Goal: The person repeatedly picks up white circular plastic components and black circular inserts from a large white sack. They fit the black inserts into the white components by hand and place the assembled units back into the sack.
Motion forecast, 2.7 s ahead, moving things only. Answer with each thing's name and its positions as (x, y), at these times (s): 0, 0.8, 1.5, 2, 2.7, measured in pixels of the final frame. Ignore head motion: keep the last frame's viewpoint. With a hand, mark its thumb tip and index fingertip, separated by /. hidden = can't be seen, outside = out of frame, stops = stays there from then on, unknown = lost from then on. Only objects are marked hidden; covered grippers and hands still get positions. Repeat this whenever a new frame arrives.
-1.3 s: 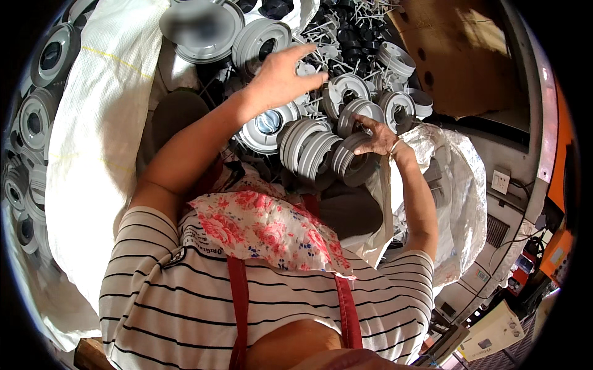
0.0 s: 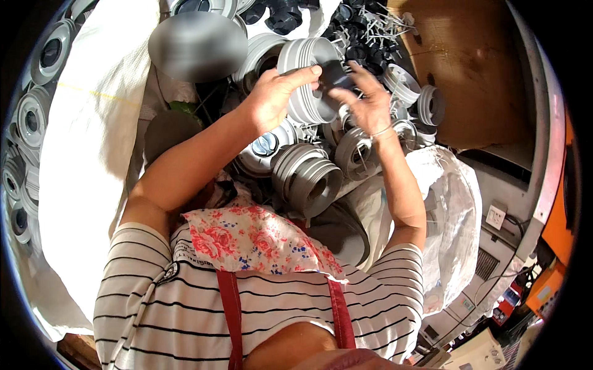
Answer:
grey-white threaded plastic lid: (309, 80) (337, 82) (278, 19) (274, 8) (274, 8)
black circular insert: (335, 79) (345, 100) (305, 35) (278, 2) (278, 2)
grey-white threaded plastic lid: (345, 120) (341, 120) (339, 119) (355, 111) (304, 66)
left hand: (316, 72)/(320, 74) (333, 112)/(339, 96) (307, 71)/(302, 24) (326, 128)/(362, 112) (313, 67)/(296, 58)
right hand: (337, 89)/(349, 70) (342, 101)/(341, 113) (348, 125)/(360, 98) (363, 104)/(364, 107) (367, 74)/(368, 72)

